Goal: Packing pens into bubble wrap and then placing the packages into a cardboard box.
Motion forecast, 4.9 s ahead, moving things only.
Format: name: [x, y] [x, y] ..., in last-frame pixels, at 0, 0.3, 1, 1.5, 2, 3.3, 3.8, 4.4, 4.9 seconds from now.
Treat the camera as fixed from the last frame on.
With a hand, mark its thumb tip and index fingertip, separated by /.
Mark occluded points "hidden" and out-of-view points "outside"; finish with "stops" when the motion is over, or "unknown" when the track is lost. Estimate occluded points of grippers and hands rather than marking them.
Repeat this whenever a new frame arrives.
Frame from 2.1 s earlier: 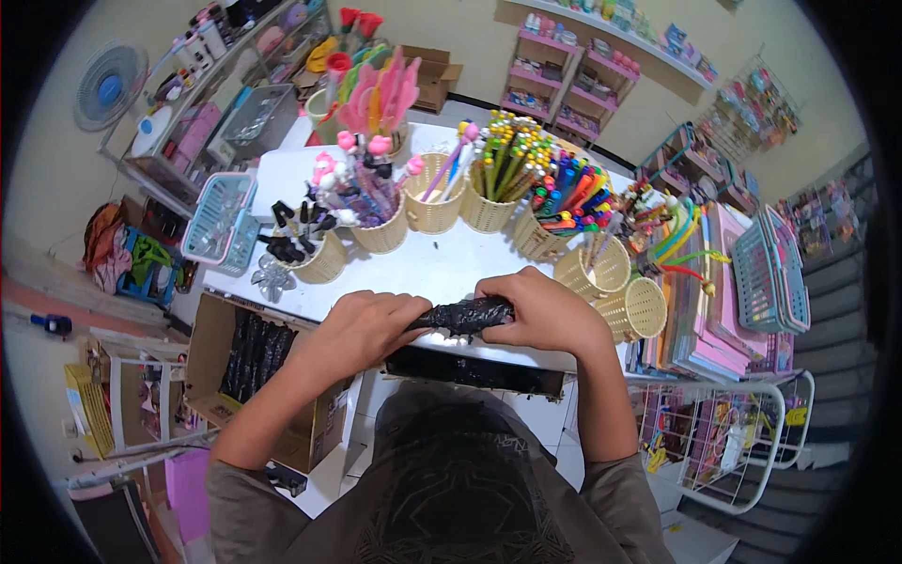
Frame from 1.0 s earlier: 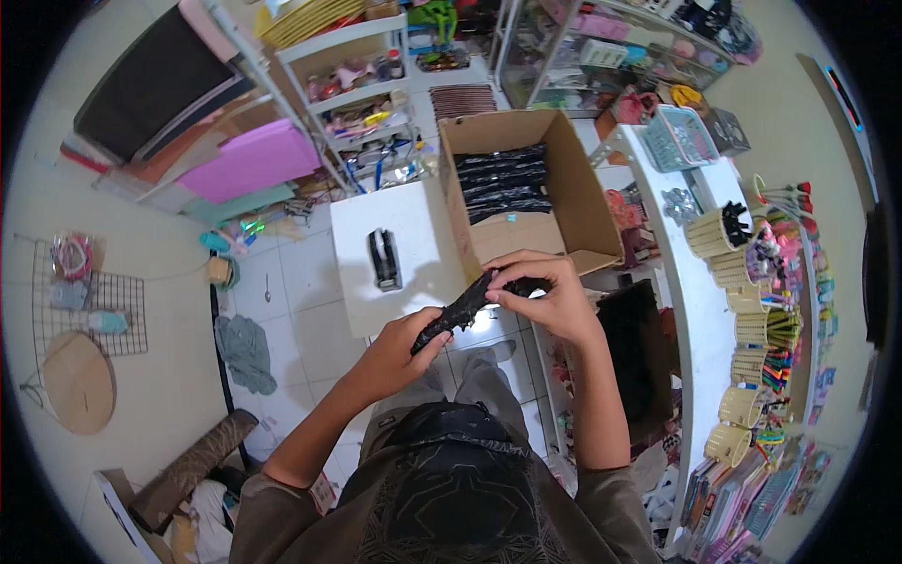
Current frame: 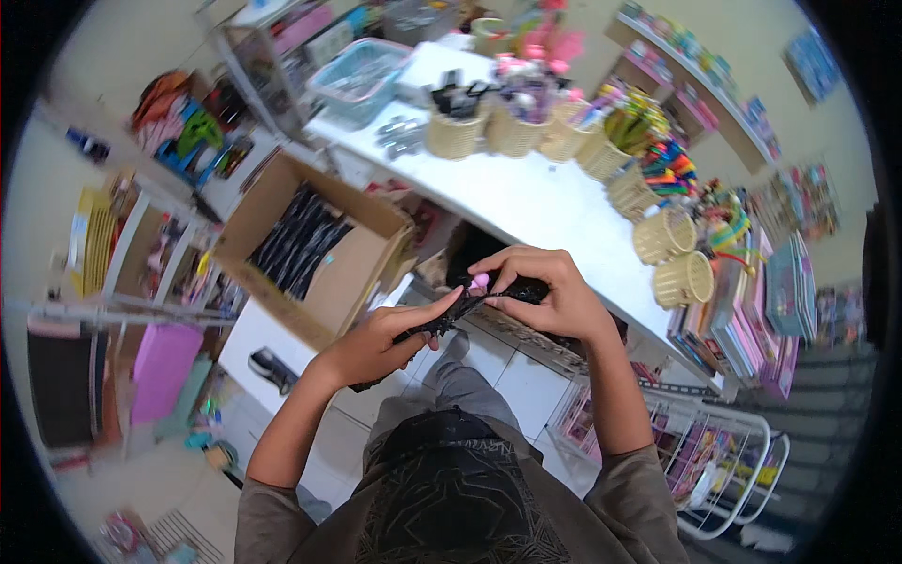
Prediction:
black bubble-wrapped pen package: [448, 316] [547, 255] [560, 231] [557, 231] [557, 233] [554, 236] [552, 235] [558, 236] [560, 234]
left hand: [419, 341]/[455, 286] [510, 268]/[567, 242] [534, 238]/[582, 234] [544, 242]/[583, 232] [568, 247]/[584, 237] [561, 250]/[578, 247] [563, 255]/[574, 246] [581, 258]/[589, 242] [578, 260]/[592, 250]
right hand: [493, 306]/[500, 292] [590, 267]/[596, 259] [605, 251]/[605, 233] [588, 266]/[593, 251] [597, 259]/[600, 248] [592, 246]/[601, 244] [593, 279]/[599, 256] [600, 271]/[605, 246] [603, 263]/[608, 249]

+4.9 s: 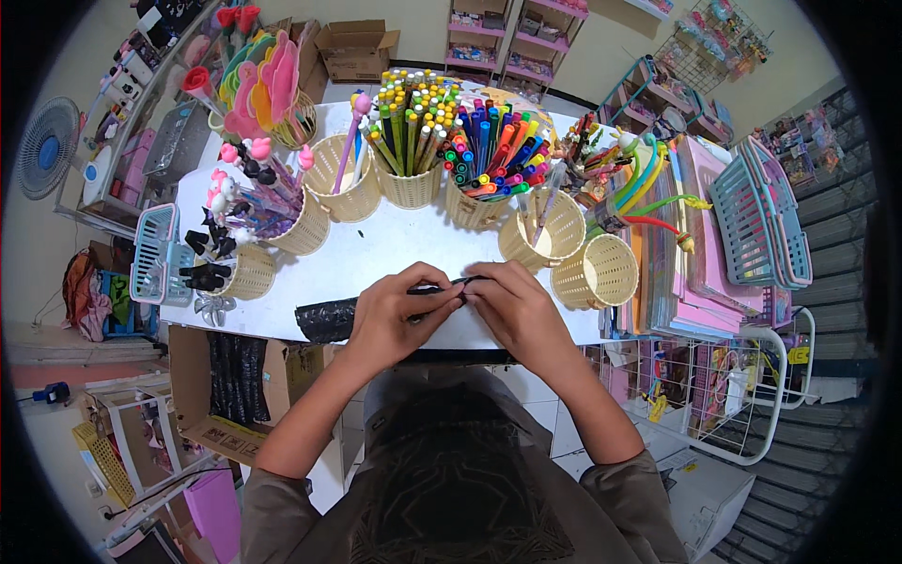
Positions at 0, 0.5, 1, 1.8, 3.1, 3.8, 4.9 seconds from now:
black bubble-wrapped pen package: [409, 299] [410, 303] [411, 305] [403, 303] [311, 525] [325, 512] [287, 520]
left hand: [450, 308]/[460, 289] [451, 297]/[453, 289] [450, 295]/[452, 282] [441, 311]/[453, 287] [313, 513]/[295, 512] [320, 495]/[305, 497] [293, 508]/[274, 505]
right hand: [476, 303]/[472, 287] [472, 288]/[473, 278] [473, 312]/[473, 292] [470, 311]/[463, 281] [313, 479]/[313, 475] [314, 470]/[315, 468] [290, 490]/[287, 487]

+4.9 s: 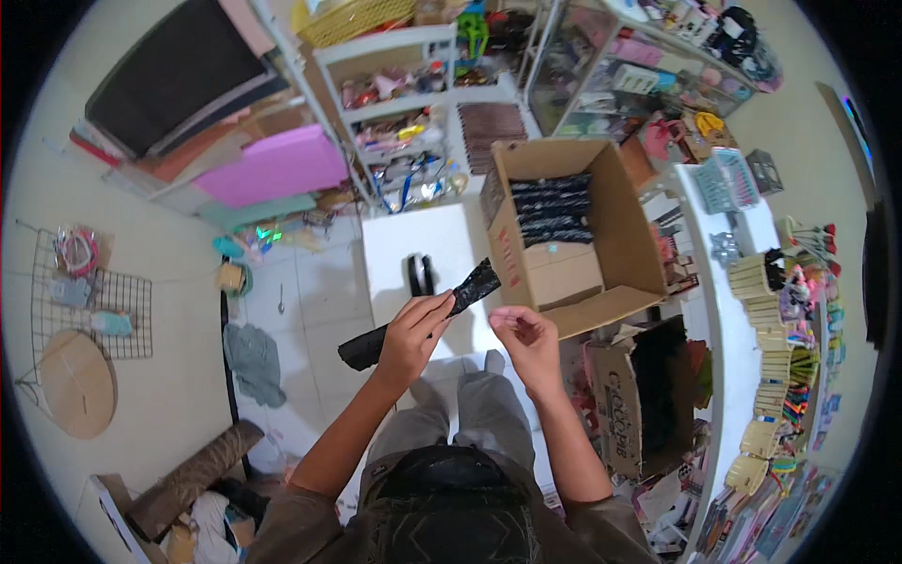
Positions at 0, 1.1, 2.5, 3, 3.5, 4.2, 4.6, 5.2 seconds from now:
black bubble-wrapped pen package: [420, 316] [543, 246] [492, 276] [390, 333] [394, 335] [408, 315] stops
left hand: [449, 324]/[452, 299] [566, 253]/[584, 227] [514, 277]/[520, 245] [404, 354]/[397, 299] [387, 348]/[386, 335] [410, 329]/[407, 329] [416, 330]/[411, 323] [415, 340]/[413, 334]
right hand: [492, 322]/[490, 314] [599, 232]/[597, 221] [514, 267]/[510, 247] [416, 319]/[414, 297] [412, 317]/[412, 307] [436, 311]/[438, 309] [434, 310]/[432, 307] [434, 319]/[432, 318]

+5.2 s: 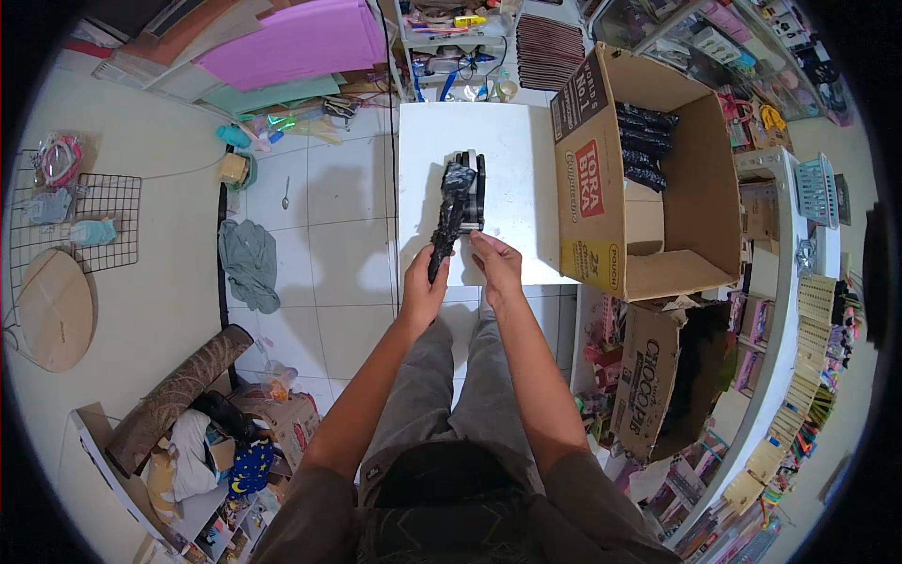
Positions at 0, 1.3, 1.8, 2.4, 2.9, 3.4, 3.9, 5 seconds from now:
black bubble-wrapped pen package: [445, 234] [527, 228] [704, 202] [719, 194] [709, 185] [677, 189] [623, 166] [605, 159]
left hand: [448, 258]/[446, 249] [512, 264]/[511, 242] [670, 230]/[678, 199] [696, 231]/[700, 210] [692, 205]/[695, 199] [664, 210]/[655, 199] [633, 201]/[601, 159] [734, 232]/[752, 195]
right hand: [473, 235]/[470, 233] [561, 273]/[553, 256] [700, 227]/[716, 212] [711, 210]/[730, 206] [709, 192]/[704, 182] [678, 182]/[673, 183] [615, 162]/[614, 168] [761, 249]/[784, 235]

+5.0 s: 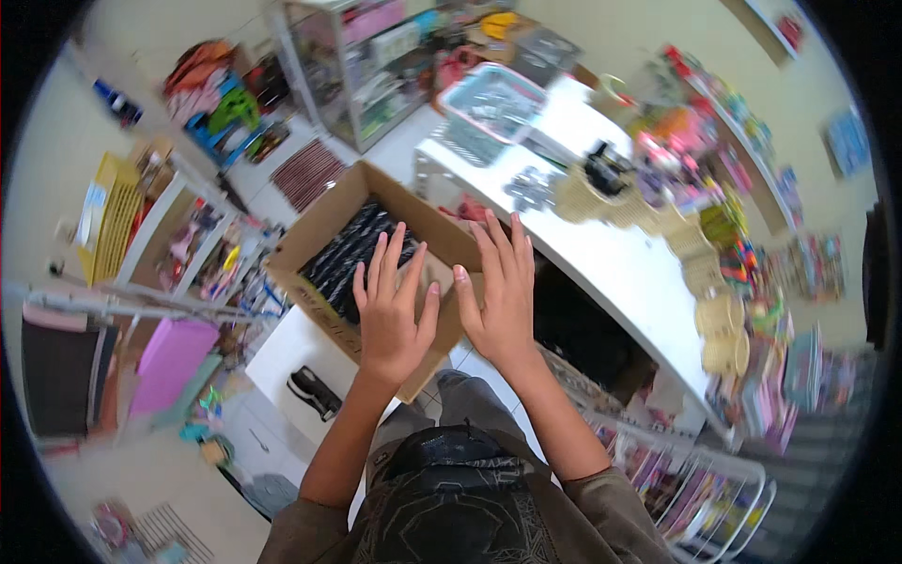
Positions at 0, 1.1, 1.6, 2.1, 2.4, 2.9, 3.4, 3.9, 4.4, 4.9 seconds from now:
black bubble wrap sheet: hidden hidden [556, 360] [556, 364] [566, 372] [567, 373] [589, 371] [655, 346] [653, 297] [654, 293]
left hand: [429, 288]/[417, 242] [538, 380]/[537, 358] [534, 393]/[525, 370] [536, 390]/[549, 354] [542, 388]/[572, 338] [535, 385]/[566, 352] [549, 386]/[580, 345] [604, 392]/[639, 316] [625, 321]/[628, 300] [624, 310]/[632, 293]
right hand: [460, 271]/[476, 225] [553, 390]/[574, 373] [555, 370]/[566, 361] [553, 379]/[556, 373] [562, 390]/[567, 377] [568, 395]/[575, 382] [588, 395]/[597, 385] [645, 390]/[661, 378] [656, 333]/[660, 313] [654, 315]/[664, 302]

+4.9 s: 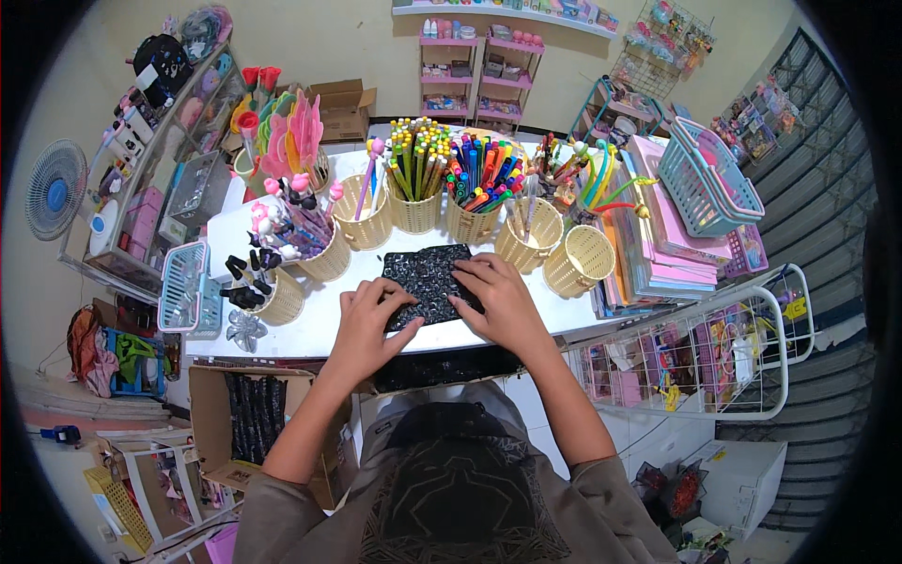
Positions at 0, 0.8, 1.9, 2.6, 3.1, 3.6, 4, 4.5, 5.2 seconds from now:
peach-pink pen: hidden [544, 212] [529, 253] [428, 312] [431, 310] [445, 306] [462, 302] stops
lilac patterned pen: hidden hidden [527, 212] [527, 212] [527, 212] [527, 212] [532, 214] [539, 215] [506, 249]
left hand: [416, 325]/[411, 304] [497, 260]/[487, 216] [447, 278]/[446, 252] [389, 325]/[388, 315] [391, 326]/[387, 311] [485, 281]/[480, 253] [524, 235]/[517, 209] [529, 242]/[520, 212] [450, 271]/[453, 251]
right hand: [456, 298]/[460, 273] [517, 236]/[518, 212] [535, 267]/[538, 241] [472, 312]/[470, 298] [474, 309]/[469, 298] [528, 243]/[530, 223] [522, 208]/[523, 175] [541, 207]/[537, 196] [556, 251]/[556, 231]

